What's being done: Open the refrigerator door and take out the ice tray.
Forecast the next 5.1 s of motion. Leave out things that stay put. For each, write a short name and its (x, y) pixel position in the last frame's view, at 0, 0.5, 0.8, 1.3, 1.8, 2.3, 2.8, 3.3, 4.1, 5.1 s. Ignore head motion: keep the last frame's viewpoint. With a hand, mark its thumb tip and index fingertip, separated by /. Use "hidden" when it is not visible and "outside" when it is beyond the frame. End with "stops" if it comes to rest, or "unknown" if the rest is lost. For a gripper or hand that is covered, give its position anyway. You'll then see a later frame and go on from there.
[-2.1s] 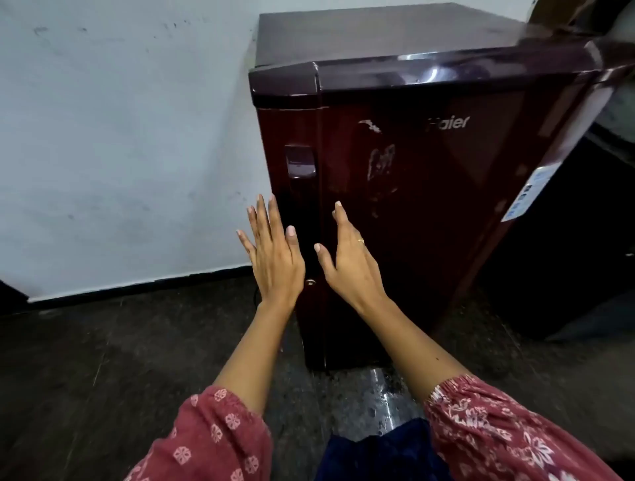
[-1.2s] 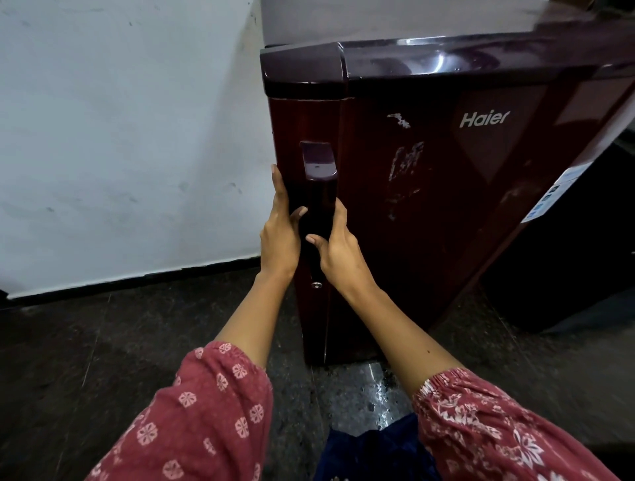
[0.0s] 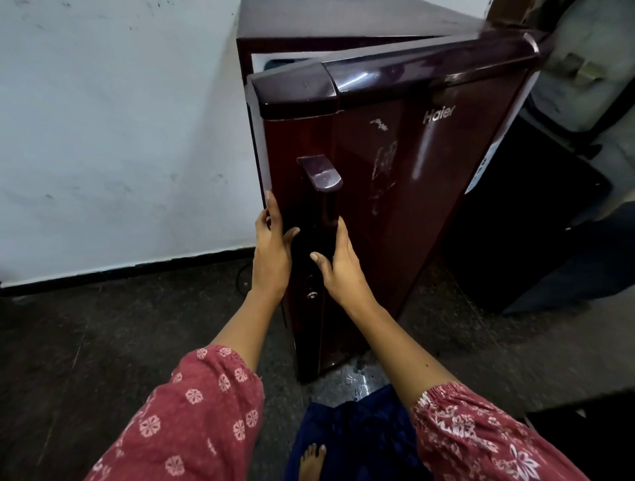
maroon refrigerator door: (382, 198) (410, 234) (434, 251) (480, 279) (528, 293) (545, 292) (543, 287) (569, 275) (447, 157) (447, 157)
left hand: (293, 225)/(265, 188) (367, 291)/(313, 251) (391, 338)/(383, 297) (494, 394)/(464, 332) (562, 414)/(591, 370) (603, 424)/(612, 362) (552, 406)/(576, 353) (419, 323)/(424, 274) (349, 185)/(340, 160) (338, 119)/(304, 93)
right hand: (313, 251)/(336, 211) (385, 345)/(421, 296) (411, 374)/(424, 326) (505, 424)/(541, 370) (605, 450)/outside outside outside (459, 335)/(468, 299) (381, 183)/(392, 161) (354, 110)/(369, 87)

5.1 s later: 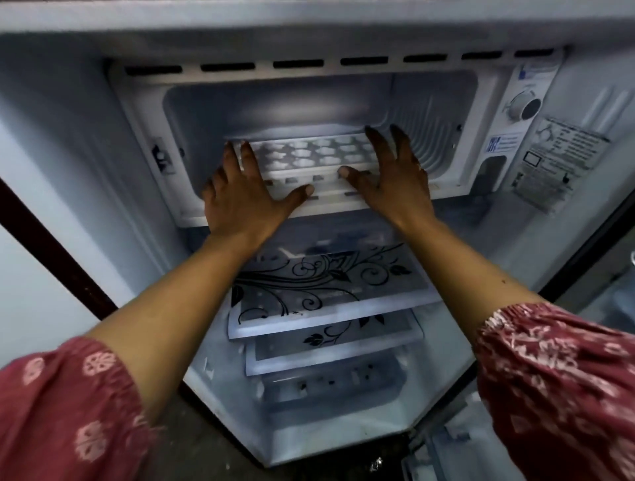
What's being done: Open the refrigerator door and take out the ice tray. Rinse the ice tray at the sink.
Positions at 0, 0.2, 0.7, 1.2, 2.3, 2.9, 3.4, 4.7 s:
white ice tray: (308, 159) (308, 159) (310, 161) (310, 182) hidden hidden hidden hidden
left hand: (310, 185)/(242, 137) (300, 181)/(248, 139) (287, 173)/(264, 148) (283, 202)/(265, 177) unknown
right hand: (343, 166)/(370, 122) (341, 167)/(362, 133) (346, 174)/(360, 150) (379, 207)/(383, 185) unknown

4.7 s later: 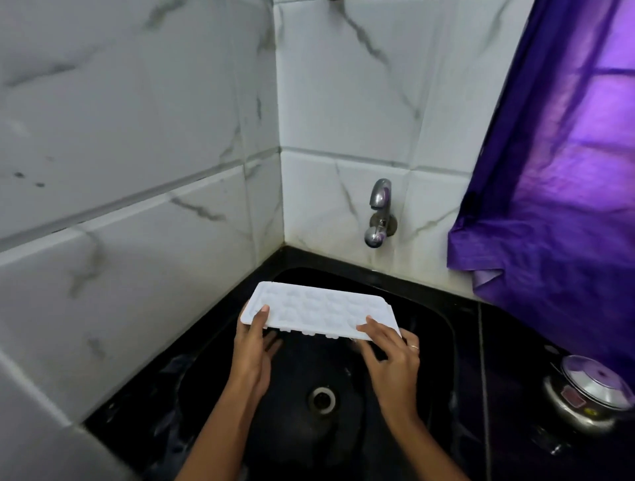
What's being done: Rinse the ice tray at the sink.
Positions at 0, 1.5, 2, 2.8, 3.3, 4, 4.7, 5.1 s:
white ice tray: (319, 310) (344, 308) (363, 309) (338, 310) (346, 308) (358, 298) (336, 305) (325, 309)
left hand: (269, 308)/(267, 299) (303, 301)/(312, 302) (314, 303)/(330, 303) (292, 305)/(307, 308) (300, 304)/(308, 316) (314, 304)/(330, 302) (296, 317)/(310, 311) (288, 308)/(314, 322)
right hand: (354, 339)/(358, 327) (354, 286)/(369, 262) (322, 291)/(334, 277) (343, 319)/(342, 305) (351, 284)/(358, 295) (313, 289)/(329, 270) (370, 283)/(385, 272) (357, 308)/(363, 294)

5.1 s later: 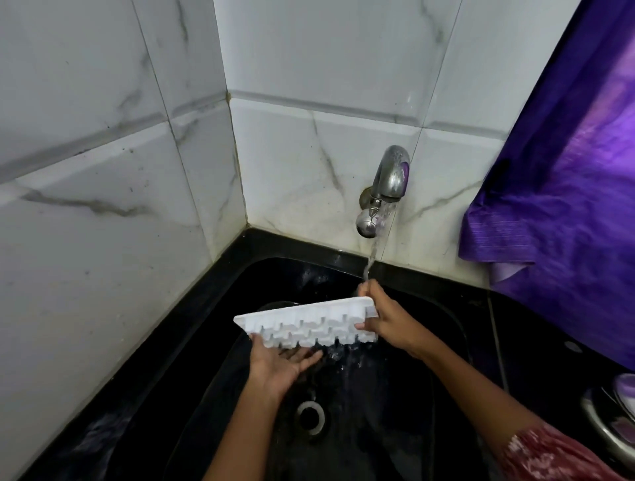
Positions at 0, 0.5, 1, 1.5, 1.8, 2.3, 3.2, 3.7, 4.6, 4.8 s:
white ice tray: (310, 322) (313, 320) (336, 325) (386, 327) (370, 315) (313, 307) (404, 348) (362, 338) (338, 320) (338, 324)
right hand: (353, 324)/(360, 305) (375, 326)/(361, 313) (411, 337)/(396, 318) (436, 343)/(434, 318) (420, 334)/(418, 309) (372, 238)/(379, 201) (370, 225)/(362, 216) (361, 228)/(357, 217) (409, 311)/(401, 300) (407, 310)/(399, 299)

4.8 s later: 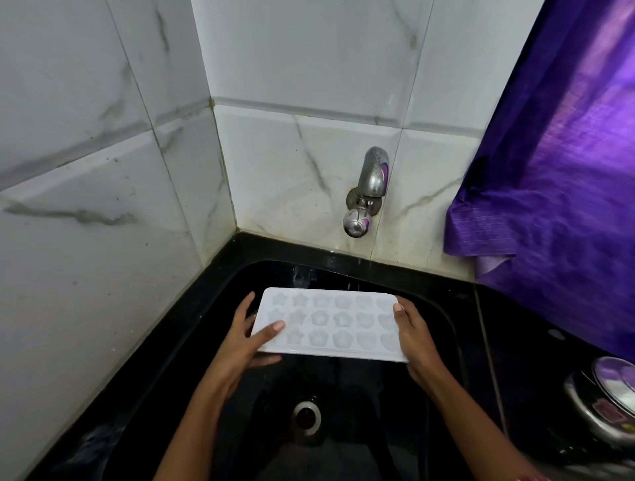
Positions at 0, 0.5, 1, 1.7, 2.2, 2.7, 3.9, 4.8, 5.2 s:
left hand: (288, 324)/(256, 291) (297, 360)/(279, 288) (297, 357)/(276, 292) (295, 357)/(274, 289) (295, 356)/(274, 289) (295, 357)/(277, 292) (261, 313)/(267, 294) (260, 309)/(269, 291) (259, 308)/(267, 291)
right hand: (396, 306)/(388, 296) (391, 301)/(389, 287) (377, 307)/(377, 298) (373, 306)/(375, 295) (374, 308)/(377, 300) (357, 313)/(363, 297) (350, 319)/(354, 303) (329, 313)/(340, 311) (334, 313)/(338, 299)

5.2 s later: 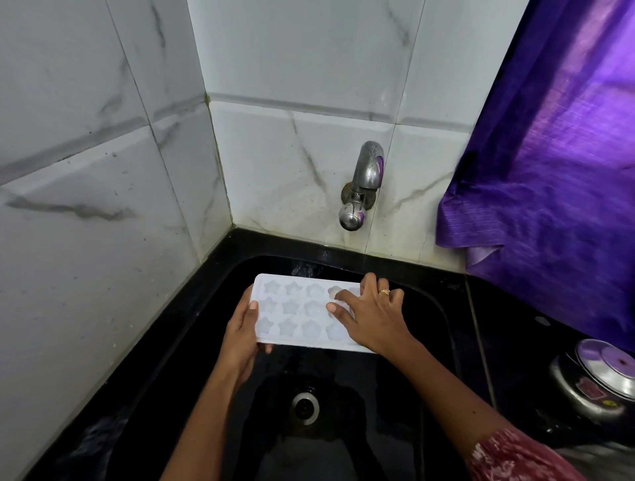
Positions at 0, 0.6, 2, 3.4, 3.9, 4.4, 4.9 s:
right hand: (333, 303)/(336, 291) (333, 299)/(334, 287) (311, 297)/(316, 292) (289, 292)/(297, 284) (272, 296)/(276, 282) (271, 293)/(278, 281) (294, 298)/(297, 276)

